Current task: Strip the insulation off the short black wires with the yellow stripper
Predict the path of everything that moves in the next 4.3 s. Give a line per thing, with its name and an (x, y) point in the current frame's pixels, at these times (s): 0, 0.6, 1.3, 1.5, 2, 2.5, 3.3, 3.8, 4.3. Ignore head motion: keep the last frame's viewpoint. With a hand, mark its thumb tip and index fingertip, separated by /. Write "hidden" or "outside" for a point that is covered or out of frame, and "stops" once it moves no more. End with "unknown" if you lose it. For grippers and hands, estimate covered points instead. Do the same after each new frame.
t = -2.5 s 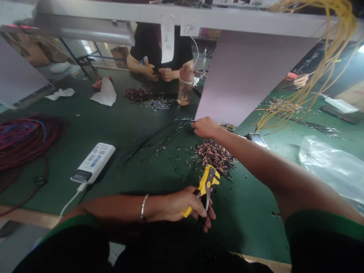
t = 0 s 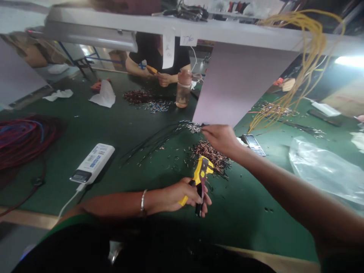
yellow and black wire stripper: (200, 177) (195, 158) (195, 157) (199, 159) (205, 161) (208, 161) (210, 153) (204, 147) (207, 152)
short black wire: (202, 126) (249, 187) (232, 185) (212, 183) (213, 186) (220, 182) (236, 170) (242, 169) (239, 173)
left hand: (200, 203)/(206, 192) (197, 175)/(204, 169) (200, 173)/(206, 170) (203, 178)/(209, 175) (208, 182)/(214, 176) (212, 183)/(216, 174) (202, 179)/(222, 162) (194, 172)/(216, 156) (196, 177)/(216, 163)
right hand: (205, 132)/(203, 135) (256, 194)/(246, 189) (237, 197)/(231, 187) (218, 191)/(209, 186) (218, 191)/(210, 187) (223, 187)/(217, 184) (239, 173)/(235, 174) (246, 173)/(238, 172) (243, 177)/(234, 174)

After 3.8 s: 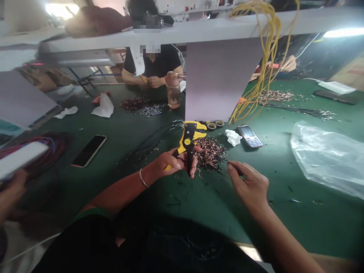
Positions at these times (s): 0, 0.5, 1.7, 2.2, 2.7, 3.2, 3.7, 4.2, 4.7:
yellow and black wire stripper: (187, 144) (190, 149) (190, 150) stops
short black wire: (229, 162) (224, 166) (222, 167) (232, 163) (234, 164) (230, 164) (226, 163) (225, 167) (223, 169)
left hand: (178, 169)/(200, 151) (180, 173)/(200, 158) (180, 174)/(198, 161) stops
right hand: (231, 166)/(225, 166) (227, 169)/(220, 168) (224, 171)/(219, 168) (234, 166)/(230, 167) (237, 167)/(232, 169) (234, 167)/(229, 168) (229, 167)/(224, 166) (228, 169)/(223, 170) (227, 170)/(221, 172)

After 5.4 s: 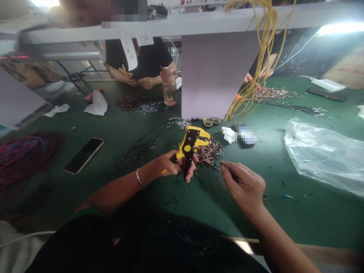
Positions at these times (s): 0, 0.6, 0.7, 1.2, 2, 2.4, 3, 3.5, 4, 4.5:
yellow and black wire stripper: (187, 150) (187, 149) (186, 148) (188, 149) (193, 155) (192, 156) (192, 156) (192, 156) (192, 157) (190, 151)
short black wire: (221, 163) (225, 162) (225, 162) (221, 165) (215, 169) (214, 169) (213, 169) (213, 169) (212, 168) (212, 165)
left hand: (175, 174)/(196, 161) (176, 174)/(196, 160) (175, 173)/(195, 159) (179, 174)/(195, 161) (185, 180)/(200, 166) (187, 179)/(199, 167) (191, 177)/(195, 167) (194, 177)/(193, 169) (193, 175)/(190, 169) (188, 175)/(195, 166)
right hand: (224, 167)/(219, 166) (228, 165)/(223, 166) (229, 164)/(224, 166) (225, 167)/(219, 170) (220, 171)/(212, 175) (219, 172)/(212, 176) (218, 172)/(210, 175) (217, 171)/(211, 175) (216, 170)/(210, 174) (216, 168)/(210, 169)

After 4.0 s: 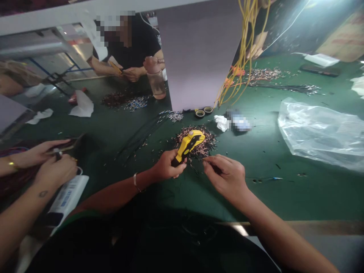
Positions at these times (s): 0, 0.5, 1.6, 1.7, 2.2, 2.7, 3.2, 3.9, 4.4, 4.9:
short black wire: (204, 159) (204, 156) (214, 149) stops
left hand: (187, 169)/(183, 163) (180, 170)/(187, 160) (169, 173)/(187, 167) (169, 173)/(187, 168) (171, 172)/(185, 166) (172, 173)/(184, 167) (176, 172)/(184, 167) (178, 173)/(183, 167) (176, 172)/(188, 164) (173, 170)/(188, 164)
right hand: (207, 162)/(202, 166) (208, 159)/(202, 161) (217, 151)/(211, 151) stops

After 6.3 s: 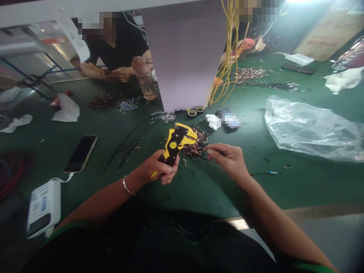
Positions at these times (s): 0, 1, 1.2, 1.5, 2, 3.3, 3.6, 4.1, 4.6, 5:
yellow and black wire stripper: (173, 146) (175, 145) (177, 147) (179, 149) (179, 150) (180, 151) (178, 150) (177, 148) (178, 149) (178, 150)
short black wire: (205, 149) (203, 153) (202, 154) (201, 156) (202, 156) (197, 159) (195, 156) (202, 153) (208, 149) (207, 150)
left hand: (174, 171)/(178, 165) (169, 172)/(184, 161) (172, 173)/(186, 161) (174, 176)/(187, 163) (177, 176)/(186, 160) (185, 171)/(181, 166) (184, 170)/(181, 164) (168, 166)/(187, 163) (168, 159)/(185, 166) (168, 167)/(186, 170)
right hand: (211, 152)/(206, 152) (206, 156)/(199, 156) (206, 158)/(198, 157) (206, 159)/(197, 159) (207, 159)/(201, 160) (201, 162)/(193, 162) (201, 160)/(193, 160) (207, 156)/(200, 156) (213, 151)/(207, 151) (212, 153)/(206, 152)

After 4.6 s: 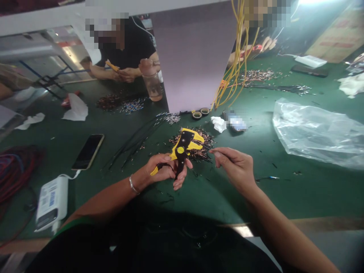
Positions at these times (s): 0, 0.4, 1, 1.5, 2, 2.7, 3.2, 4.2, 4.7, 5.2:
left hand: (170, 160)/(187, 168) (170, 168)/(189, 171) (171, 168)/(187, 171) (171, 169)/(186, 172) (171, 169)/(185, 172) (176, 175)/(182, 171) (177, 169)/(182, 166) (162, 174)/(188, 162) (164, 171)/(185, 166) (166, 171)/(181, 169)

